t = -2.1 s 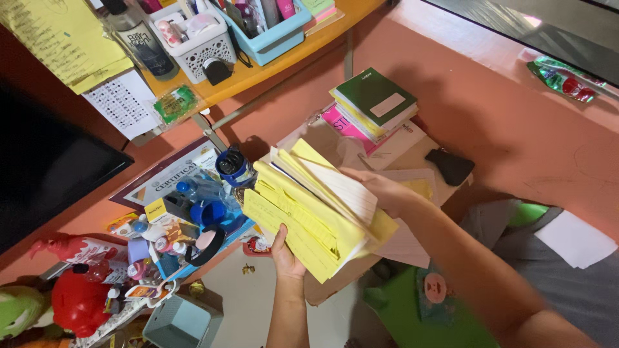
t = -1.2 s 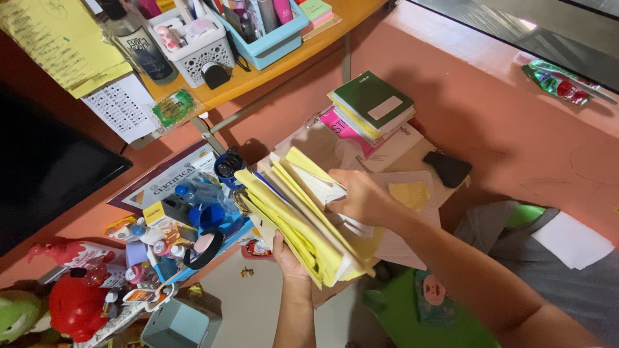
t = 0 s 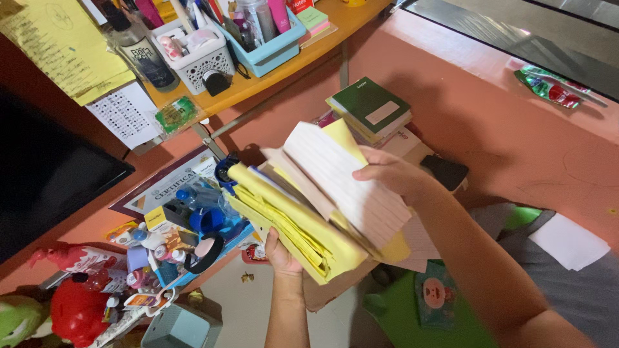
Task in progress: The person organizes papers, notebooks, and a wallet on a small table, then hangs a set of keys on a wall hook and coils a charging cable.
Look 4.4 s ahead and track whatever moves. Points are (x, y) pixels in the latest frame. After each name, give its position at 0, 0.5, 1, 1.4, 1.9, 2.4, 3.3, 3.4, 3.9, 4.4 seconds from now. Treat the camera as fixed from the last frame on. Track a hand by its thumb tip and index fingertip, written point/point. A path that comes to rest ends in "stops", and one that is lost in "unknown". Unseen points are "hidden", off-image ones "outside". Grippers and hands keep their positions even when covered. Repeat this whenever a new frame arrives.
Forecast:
stack of yellow and white papers: (314, 201) (319, 219) (316, 205) (335, 206) (380, 207) (410, 188) (374, 99) (374, 97) (366, 102) (367, 102)
left hand: (275, 226)/(290, 203) (285, 220)/(295, 202) (287, 219)/(296, 200) (296, 219)/(304, 201) (329, 216)/(337, 208) (352, 204)/(337, 192) (356, 131)/(351, 121) (356, 131)/(350, 122) (358, 141)/(354, 134) (352, 183)/(351, 172)
right hand: (354, 178)/(336, 158) (346, 181)/(332, 178) (340, 177)/(324, 178) (357, 151)/(333, 167) (373, 173)/(353, 177) (409, 168)/(384, 168) (401, 135)/(402, 129) (400, 133)/(402, 127) (401, 134)/(403, 131) (400, 154)/(399, 154)

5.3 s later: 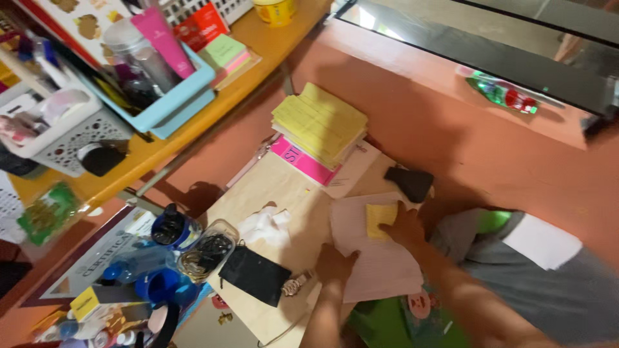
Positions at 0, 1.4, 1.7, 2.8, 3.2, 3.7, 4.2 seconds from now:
white lined paper sheets: (372, 249) (309, 211) (319, 202) (321, 118) stops
black tapered case: (410, 183) (410, 183) (410, 183) (429, 187) (396, 185) (365, 185) (370, 180)
small dark green scrap: hidden hidden hidden (360, 209) (354, 222) (323, 223) (332, 209)
left hand: (357, 249)/(329, 246) (296, 213)/(267, 203) (305, 199)/(297, 190) (329, 180)/(323, 175) (350, 222)/(345, 217) (324, 227)/(318, 228) (335, 210)/(330, 199)
right hand: (378, 226)/(401, 199) (318, 211)/(313, 198) (326, 199)/(323, 192) (392, 171)/(397, 166) (394, 191)/(397, 180) (366, 168)/(367, 167) (383, 177)/(382, 166)

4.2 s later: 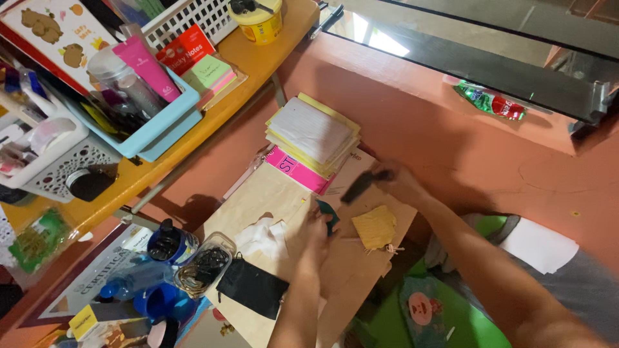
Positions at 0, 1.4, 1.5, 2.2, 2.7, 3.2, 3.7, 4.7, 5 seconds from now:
black tapered case: (362, 186) (366, 217) (382, 217) (474, 251) (465, 325) (460, 315) stops
small dark green scrap: (327, 215) (344, 228) (357, 231) (440, 257) (423, 266) (427, 266) (420, 263) hidden hidden
metal nail clipper: hidden hidden (387, 176) (387, 176) (387, 176) (387, 176) (387, 176) (388, 181) (373, 186)
left hand: (329, 216)/(324, 205) (334, 206)/(346, 205) (350, 206)/(364, 205) (442, 231)/(440, 238) (418, 258)/(417, 264) (420, 265)/(415, 258) (412, 258)/(407, 251) (336, 221)/(338, 216) (332, 215)/(333, 211)
right hand: (375, 182)/(374, 171) (380, 201)/(378, 185) (397, 202)/(395, 187) (498, 241)/(497, 226) (460, 303)/(459, 293) (438, 276)/(436, 276) (434, 272)/(437, 270) (376, 203)/(382, 189) (376, 194)/(376, 190)

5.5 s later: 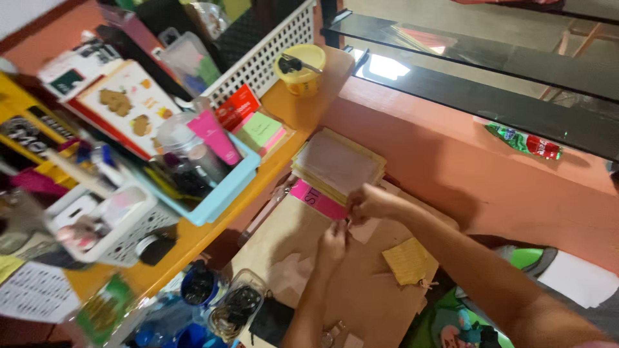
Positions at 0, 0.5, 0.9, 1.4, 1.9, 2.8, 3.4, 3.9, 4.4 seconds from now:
metal nail clipper: (348, 218) (316, 155) (284, 129) (280, 178) (280, 197) (349, 278) outside outside outside
slim metal nail tool: (306, 65) (306, 65) (306, 65) (314, 57) (309, 48) (383, 238) (280, 296) (86, 344) hidden
left hand: (342, 221)/(348, 226) (299, 174)/(295, 158) (292, 177)/(290, 156) (288, 169)/(293, 157) (288, 184)/(290, 173) (340, 242)/(342, 229) (285, 323)/(294, 310) (132, 343)/(128, 306) (14, 243)/outside
right hand: (355, 217)/(349, 215) (330, 155)/(320, 143) (304, 132)/(309, 120) (320, 72)/(320, 60) (329, 45)/(327, 45) (359, 241)/(356, 222) (307, 299)/(291, 264) (113, 340)/(105, 309) outside

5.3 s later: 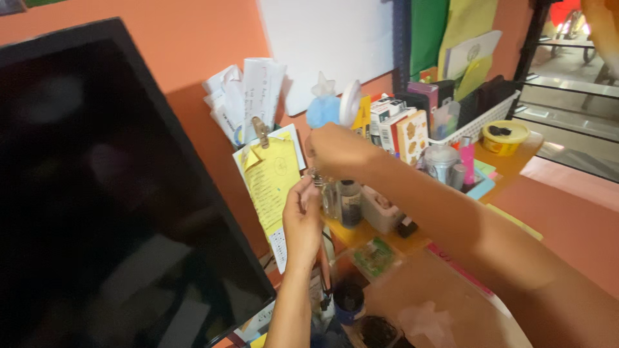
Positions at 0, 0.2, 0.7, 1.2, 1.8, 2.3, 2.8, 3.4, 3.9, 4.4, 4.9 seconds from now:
black drawstring pouch: outside outside outside outside outside outside (418, 343) outside (431, 333) (454, 313) (463, 318)
metal wristwatch: outside outside outside outside outside outside outside outside (443, 313) (420, 301) (429, 293)
left hand: (315, 193)/(311, 180) (339, 187)/(329, 168) (487, 174)/(469, 151) (537, 180)/(511, 158) (488, 242)/(474, 228) (424, 306)/(409, 289) outside/(387, 339) outside/(372, 336) (390, 320)/(389, 323) (425, 308)/(415, 294) (426, 302)/(424, 289)
right hand: (313, 169)/(318, 160) (341, 167)/(342, 151) (525, 146)/(526, 122) (575, 150)/(568, 134) (512, 221)/(507, 212) (477, 297)/(471, 286) (444, 342)/(438, 327) outside (443, 318)/(431, 305) (428, 297)/(416, 290) (434, 301)/(422, 292)

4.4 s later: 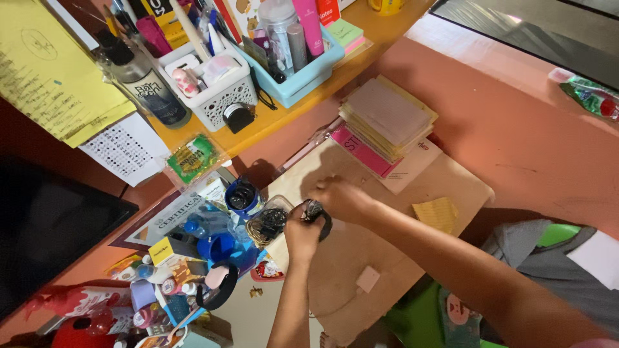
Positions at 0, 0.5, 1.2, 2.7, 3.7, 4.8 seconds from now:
black drawstring pouch: (317, 222) (317, 227) (347, 181) (398, 0) outside hidden
left hand: (320, 215)/(313, 203) (321, 209)/(321, 197) (305, 180)/(312, 172) (371, 110)/(355, 84) (372, 73)/(358, 49) (381, 195)/(375, 186)
right hand: (324, 204)/(313, 199) (327, 208)/(314, 202) (368, 162)/(357, 154) (394, 19)/outside outside (383, 184)/(379, 173)

